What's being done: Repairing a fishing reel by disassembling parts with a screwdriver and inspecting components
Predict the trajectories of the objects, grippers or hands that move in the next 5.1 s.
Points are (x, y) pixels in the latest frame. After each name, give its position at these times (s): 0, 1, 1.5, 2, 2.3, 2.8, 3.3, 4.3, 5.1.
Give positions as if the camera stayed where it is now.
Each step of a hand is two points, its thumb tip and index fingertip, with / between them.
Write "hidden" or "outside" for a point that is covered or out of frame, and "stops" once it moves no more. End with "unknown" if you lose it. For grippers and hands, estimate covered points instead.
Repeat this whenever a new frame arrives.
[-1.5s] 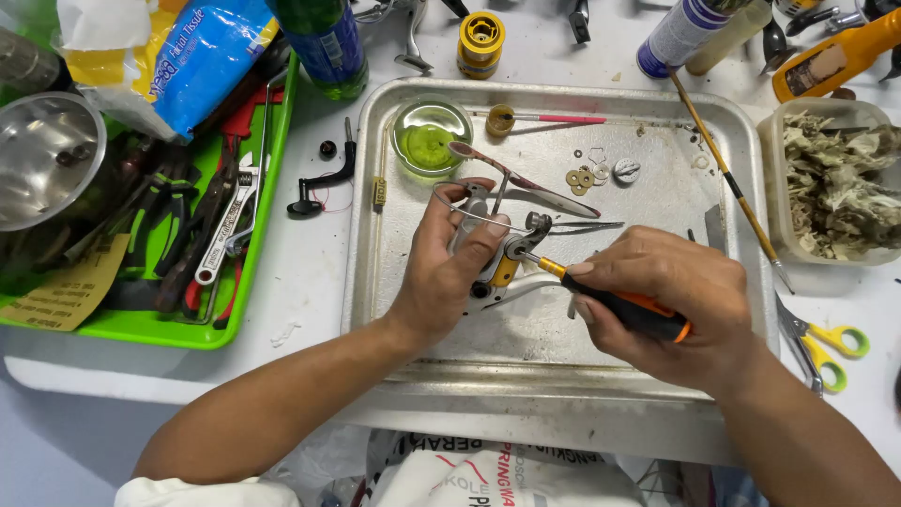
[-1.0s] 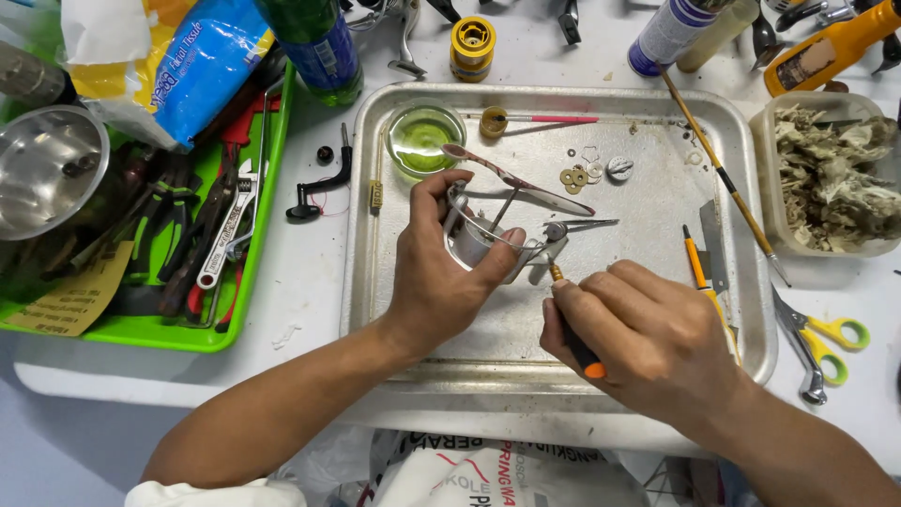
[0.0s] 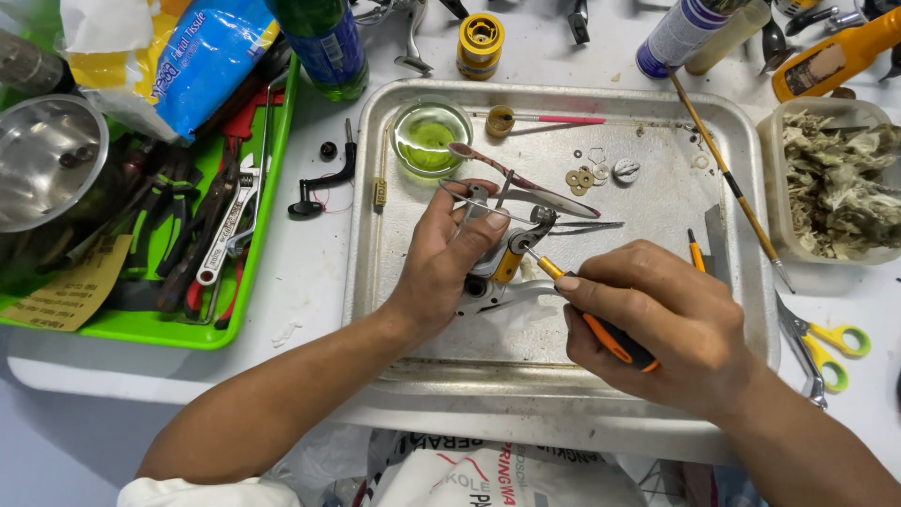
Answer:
silver and gold fishing reel: (494, 259) (486, 288) (493, 262) (526, 269) (517, 282) (498, 285) (500, 293) (505, 302) (510, 306)
black and orange screwdriver: (597, 318) (607, 260) (613, 265) (653, 223) (639, 228) (645, 312) (608, 317) (622, 319) (636, 296)
left hand: (498, 218)/(495, 197) (484, 260)/(523, 209) (476, 201)/(491, 205) (529, 284)/(505, 172) (518, 297)/(543, 198) (449, 250)/(552, 214) (470, 234)/(565, 236) (491, 239)/(569, 253) (517, 258)/(565, 267)
right hand: (569, 309)/(564, 288) (586, 266)/(576, 265) (592, 290)/(584, 236) (621, 230)/(638, 202) (615, 245)/(620, 207) (603, 310)/(612, 267) (573, 327)/(570, 286) (584, 328)/(580, 292) (605, 309)/(588, 291)

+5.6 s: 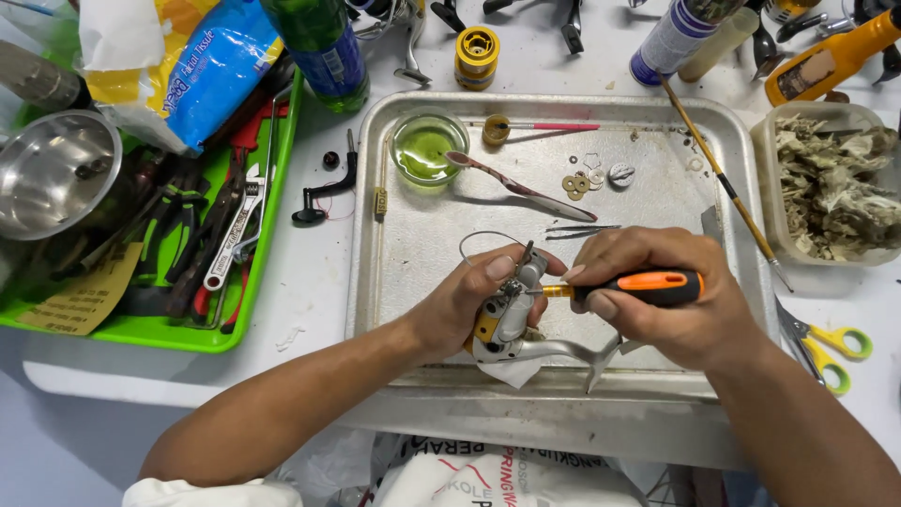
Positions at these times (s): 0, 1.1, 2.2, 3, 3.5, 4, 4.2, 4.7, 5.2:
silver and gold fishing reel: (507, 314) (500, 290) (504, 308) (509, 336) (506, 329) (507, 322) (508, 307) stops
black and orange screwdriver: (619, 289) (562, 353) (603, 346) (609, 314) (626, 320) (623, 325) (598, 354) (607, 333) (607, 334)
left hand: (511, 261)/(560, 278) (494, 241)/(523, 235) (491, 246)/(560, 264) (512, 266)/(562, 310) (497, 247)/(572, 302) (500, 251)/(566, 288) (503, 242)/(548, 259) (488, 234)/(561, 274) (492, 237)/(560, 275)
right hand: (591, 302)/(576, 285) (534, 325)/(539, 303) (555, 338)/(560, 305) (577, 332)/(563, 301) (590, 330)/(584, 299) (573, 325)/(574, 299) (558, 336)/(563, 311) (569, 332)/(574, 295) (573, 321)/(560, 303)

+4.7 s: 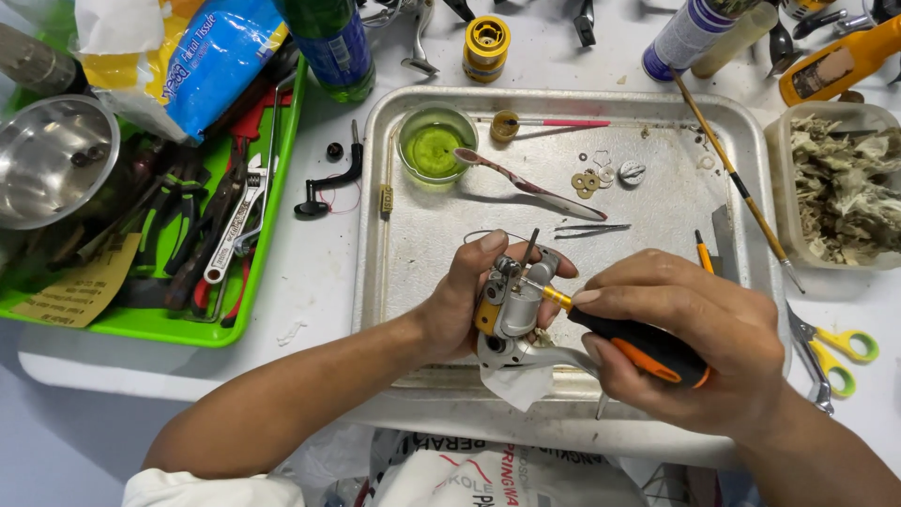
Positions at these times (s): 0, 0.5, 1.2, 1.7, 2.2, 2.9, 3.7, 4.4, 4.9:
silver and gold fishing reel: (510, 310) (512, 311) (514, 313) (514, 315) (504, 306) (506, 305) (506, 329) (508, 319) (508, 316)
black and orange screwdriver: (624, 338) (623, 339) (630, 340) (618, 349) (593, 326) (602, 343) (656, 358) (638, 360) (607, 358)
left hand: (500, 233)/(571, 275) (503, 236)/(571, 276) (513, 244)/(571, 281) (520, 240)/(566, 289) (501, 221)/(536, 267) (505, 222)/(563, 276) (545, 273)/(551, 304) (528, 238)/(562, 317) (524, 234)/(565, 313)
right hand: (583, 336)/(590, 299) (588, 325)/(575, 306) (595, 327)/(582, 312) (584, 340)/(570, 310) (555, 327)/(544, 301) (568, 326)/(562, 302) (598, 355)/(594, 342) (597, 347)/(585, 319) (579, 350)/(569, 315)

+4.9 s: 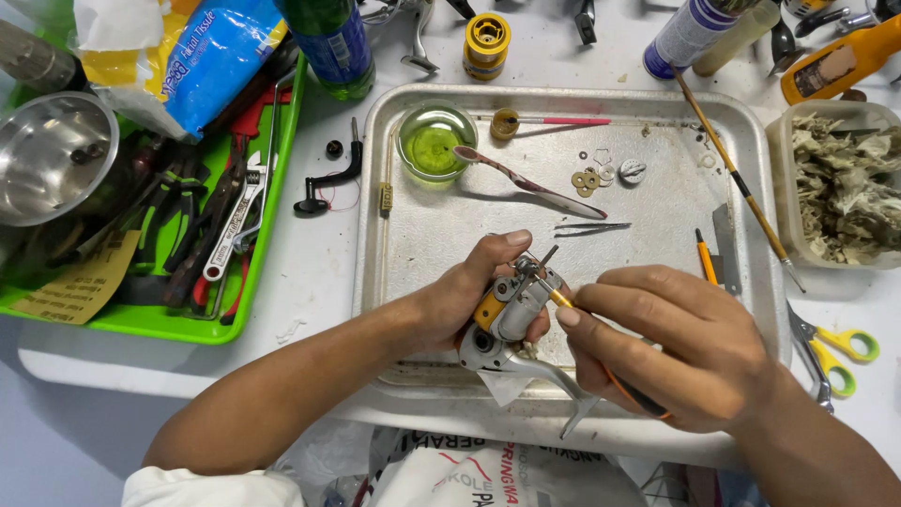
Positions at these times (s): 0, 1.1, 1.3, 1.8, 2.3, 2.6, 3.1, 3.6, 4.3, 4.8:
silver and gold fishing reel: (507, 314) (506, 310) (504, 310) (506, 323) (502, 308) (502, 321) (505, 303) (501, 298) stops
black and orange screwdriver: (605, 356) (599, 333) (597, 337) (639, 337) (601, 323) (635, 340) (671, 307) (616, 329) (613, 329) (607, 343)
left hand: (523, 232)/(564, 311) (526, 228)/(535, 292) (526, 226)/(535, 308) (543, 253)/(549, 316) (524, 226)/(532, 300) (540, 252)/(552, 313) (508, 229)/(571, 283) (491, 226)/(559, 253) (489, 236)/(539, 239) (489, 232)/(549, 245)
right hand: (577, 349)/(567, 313) (572, 335)/(559, 300) (568, 330)/(553, 298) (592, 331)/(578, 321) (571, 343)/(548, 302) (586, 336)/(579, 325) (631, 309)/(625, 266) (578, 331)/(585, 289) (579, 304)/(592, 282) (567, 331)/(572, 298)

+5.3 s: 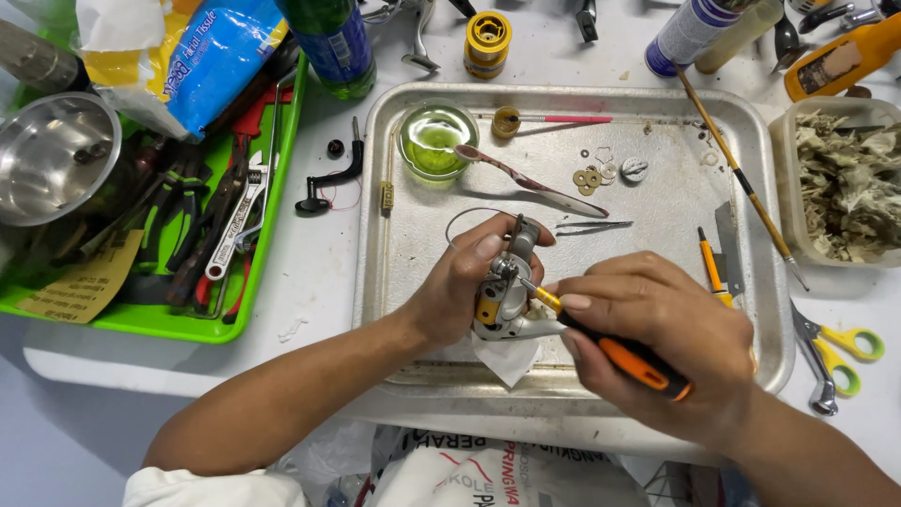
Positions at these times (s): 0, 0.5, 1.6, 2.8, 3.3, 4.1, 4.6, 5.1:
silver and gold fishing reel: (503, 292) (507, 322) (507, 314) (501, 283) (508, 307) (514, 319) (514, 300) (516, 321)
black and orange screwdriver: (611, 345) (623, 293) (630, 311) (622, 322) (617, 340) (634, 306) (625, 326) (637, 297)
left hand: (500, 242)/(547, 243) (523, 256)/(554, 312) (515, 240)/(557, 300) (482, 219)/(535, 233) (492, 236)/(566, 262) (518, 253)/(554, 306) (509, 237)/(557, 263) (524, 253)/(555, 305)
right hand: (563, 332)/(571, 307) (600, 307)/(593, 283) (593, 315)/(585, 288) (587, 295)/(599, 273) (571, 330)/(571, 299) (592, 308)/(585, 292) (575, 315)/(572, 290) (596, 303)/(585, 287)

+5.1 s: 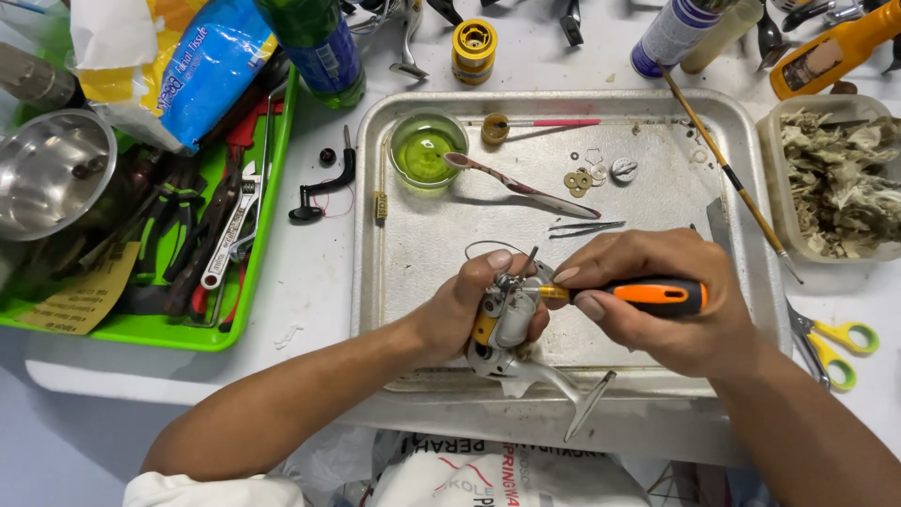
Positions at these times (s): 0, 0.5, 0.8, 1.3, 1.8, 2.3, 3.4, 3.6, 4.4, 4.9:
silver and gold fishing reel: (505, 323) (504, 301) (507, 322) (507, 317) (502, 303) (508, 335) (506, 326) (505, 324) (501, 317) (503, 308)
black and orange screwdriver: (619, 296) (590, 344) (620, 299) (617, 332) (568, 365) (613, 290) (599, 272) (596, 270) (612, 305) (633, 339)
left hand: (511, 256)/(544, 307) (496, 238)/(532, 258) (507, 254)/(540, 304) (499, 257)/(551, 279) (494, 250)/(528, 256) (511, 267)/(552, 315) (504, 253)/(552, 303) (502, 251)/(559, 300) (496, 246)/(541, 293) (490, 244)/(550, 267)
right hand: (580, 303)/(569, 287) (544, 321)/(545, 298) (574, 306)/(567, 291) (561, 330)/(563, 308) (534, 339)/(534, 316) (584, 303)/(575, 292) (580, 281)/(573, 268) (581, 282)/(566, 267) (573, 309)/(564, 285) (578, 313)/(578, 288)

